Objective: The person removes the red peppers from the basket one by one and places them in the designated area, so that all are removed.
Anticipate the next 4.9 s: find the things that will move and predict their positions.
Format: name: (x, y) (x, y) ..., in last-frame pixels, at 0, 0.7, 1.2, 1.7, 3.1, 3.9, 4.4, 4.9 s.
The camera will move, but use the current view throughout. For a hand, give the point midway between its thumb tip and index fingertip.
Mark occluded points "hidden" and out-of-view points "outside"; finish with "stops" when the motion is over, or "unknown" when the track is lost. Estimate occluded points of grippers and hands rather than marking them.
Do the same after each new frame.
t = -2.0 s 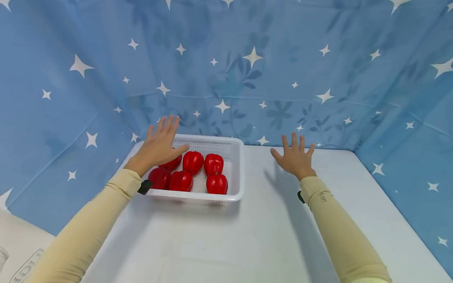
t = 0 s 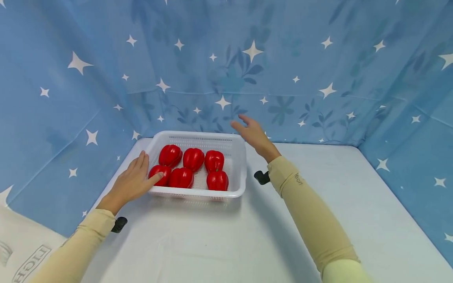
red bell pepper: (214, 161) (214, 161) (214, 161) (214, 161) (211, 154) (223, 142) (241, 139) (259, 142)
right hand: (239, 120) (223, 129) (217, 139) (212, 150) (212, 145) (226, 132) (244, 129) (264, 132)

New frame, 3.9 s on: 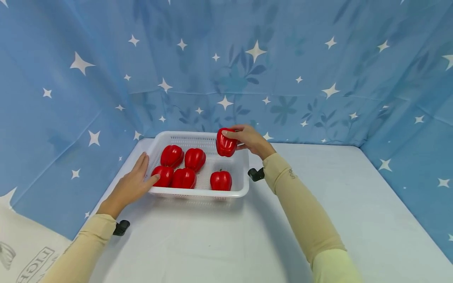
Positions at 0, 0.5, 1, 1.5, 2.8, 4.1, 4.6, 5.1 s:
red bell pepper: (226, 142) (244, 140) (262, 142) (262, 153) (258, 162) (254, 162) stops
right hand: (228, 133) (247, 130) (267, 132) (269, 144) (268, 151) (262, 137) (248, 143) (235, 148)

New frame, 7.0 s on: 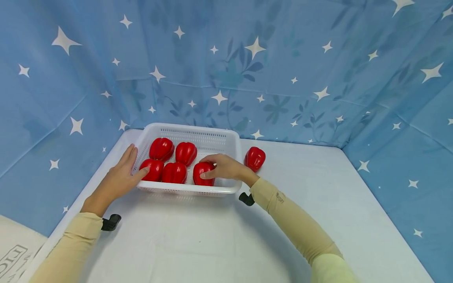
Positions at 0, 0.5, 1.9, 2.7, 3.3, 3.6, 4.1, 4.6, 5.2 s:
red bell pepper: (204, 175) (210, 168) (258, 161) (262, 177) (260, 182) stops
right hand: (203, 171) (211, 163) (263, 157) (265, 173) (263, 178) (262, 178) (262, 179) (269, 167) (257, 146)

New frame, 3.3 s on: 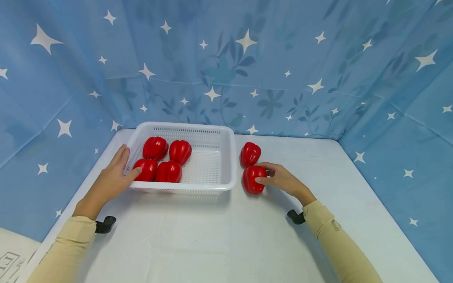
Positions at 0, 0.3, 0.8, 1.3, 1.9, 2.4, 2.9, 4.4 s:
right hand: (258, 175) (258, 175) (258, 175) (265, 163) (251, 143) (226, 129) (207, 117) (182, 127)

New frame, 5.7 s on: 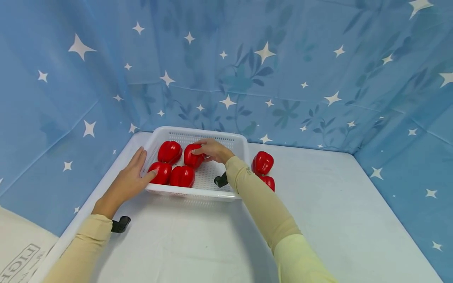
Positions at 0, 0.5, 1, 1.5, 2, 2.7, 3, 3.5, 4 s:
red bell pepper: (194, 155) (200, 146) (213, 143) (229, 139) (247, 141) (272, 148) (281, 151) (291, 161) (287, 169)
right hand: (196, 149) (203, 138) (217, 135) (233, 131) (252, 131) (277, 138) (287, 142) (296, 151) (290, 160)

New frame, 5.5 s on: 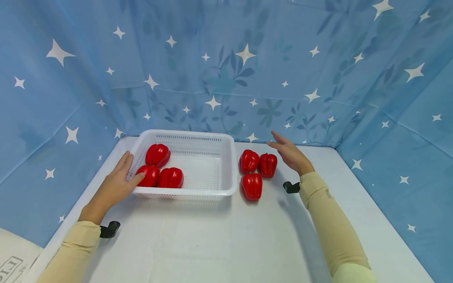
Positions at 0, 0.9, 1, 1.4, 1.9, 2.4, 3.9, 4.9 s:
red bell pepper: (171, 178) (171, 178) (171, 178) (171, 178) (171, 178) (171, 178) (171, 178) (191, 165)
right hand: (274, 137) (238, 125) (233, 124) (214, 125) (198, 126) (181, 138) (168, 178) (191, 159)

